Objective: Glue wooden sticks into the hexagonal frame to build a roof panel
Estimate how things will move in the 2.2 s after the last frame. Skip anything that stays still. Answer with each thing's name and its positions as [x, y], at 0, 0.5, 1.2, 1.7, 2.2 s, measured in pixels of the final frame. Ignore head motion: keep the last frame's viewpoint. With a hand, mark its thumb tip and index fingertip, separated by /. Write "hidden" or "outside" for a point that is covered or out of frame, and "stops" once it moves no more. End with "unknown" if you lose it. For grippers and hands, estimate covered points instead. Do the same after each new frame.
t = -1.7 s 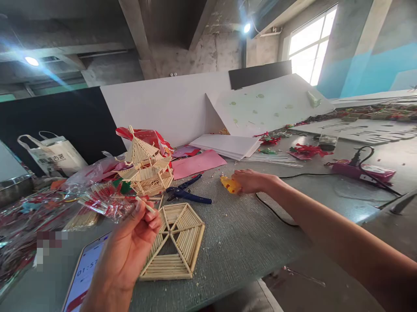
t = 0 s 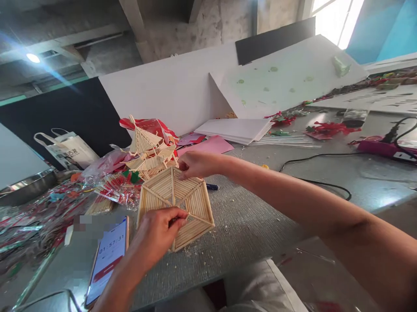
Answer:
left hand: [186, 222]/[189, 217] [183, 219]/[188, 219] [184, 223]/[190, 226] stops

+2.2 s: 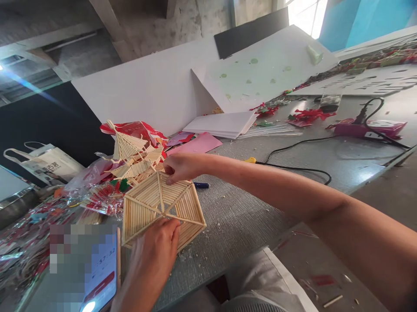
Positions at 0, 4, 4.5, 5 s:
hexagonal wooden stick panel: [164, 212] hidden [167, 227] [179, 237]
right hand: [170, 184]/[172, 180] [226, 208]/[216, 199] [197, 214]/[201, 218] [208, 223]/[208, 229]

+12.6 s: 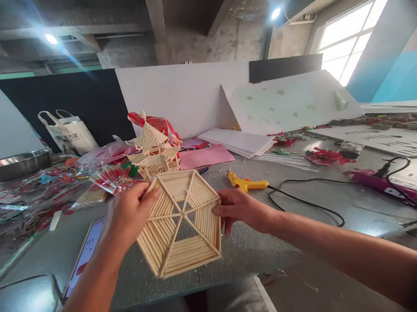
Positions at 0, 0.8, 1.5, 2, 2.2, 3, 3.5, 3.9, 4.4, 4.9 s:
hexagonal wooden stick panel: [181, 221] [190, 238] stops
long wooden stick: hidden [159, 209] [159, 209] [159, 209] [158, 208] [159, 170] [170, 187] [180, 202] [194, 224] [196, 205]
blue-handled cutting pliers: [202, 171] [202, 171] [202, 171] [202, 171] [202, 171] [202, 171] [196, 172] stops
left hand: [160, 192]/[158, 196] [212, 305]/[203, 253] [216, 304]/[207, 255] [164, 197]/[160, 200] [159, 201]/[158, 201] [155, 182]/[154, 181] unknown
right hand: [211, 213]/[211, 212] [216, 222]/[214, 212] [215, 222]/[214, 212] [212, 192]/[214, 192] [209, 184]/[212, 187] [204, 190]/[204, 185] [206, 181]/[206, 181] [194, 185]/[185, 179] [221, 216]/[221, 220] [225, 196]/[221, 203]

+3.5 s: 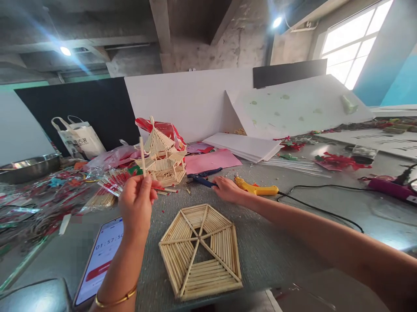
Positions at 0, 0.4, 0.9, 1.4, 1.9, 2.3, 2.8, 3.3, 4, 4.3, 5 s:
long wooden stick: [180, 193] [191, 208] [206, 231] [208, 211] [232, 185] [217, 153] [209, 184] [203, 209] [202, 200] [207, 224] [209, 233]
right hand: [214, 186]/[213, 186] [205, 191]/[195, 184] [233, 223]/[232, 228] [237, 203]/[233, 210] [220, 183]/[214, 191] [220, 173]/[215, 178] [231, 209]/[237, 218] [222, 207]/[226, 216] [221, 198]/[223, 202] [224, 213]/[225, 215] [229, 225]/[227, 227]

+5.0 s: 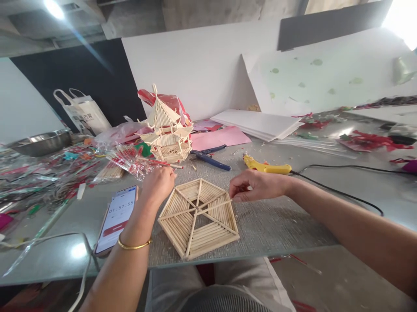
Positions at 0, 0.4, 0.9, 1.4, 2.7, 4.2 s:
long wooden stick: [215, 206] [216, 214] [217, 218] [216, 217] [218, 217] [218, 196]
left hand: [175, 175]/[172, 178] [180, 177]/[179, 181] [196, 186]/[194, 190] [202, 195]/[199, 198] [208, 217]/[210, 220] [211, 198]/[212, 202]
right hand: [236, 200]/[233, 202] [239, 204]/[238, 205] [238, 210]/[239, 213] [237, 211]/[238, 213] [239, 210]/[239, 213] [238, 192]/[240, 198]

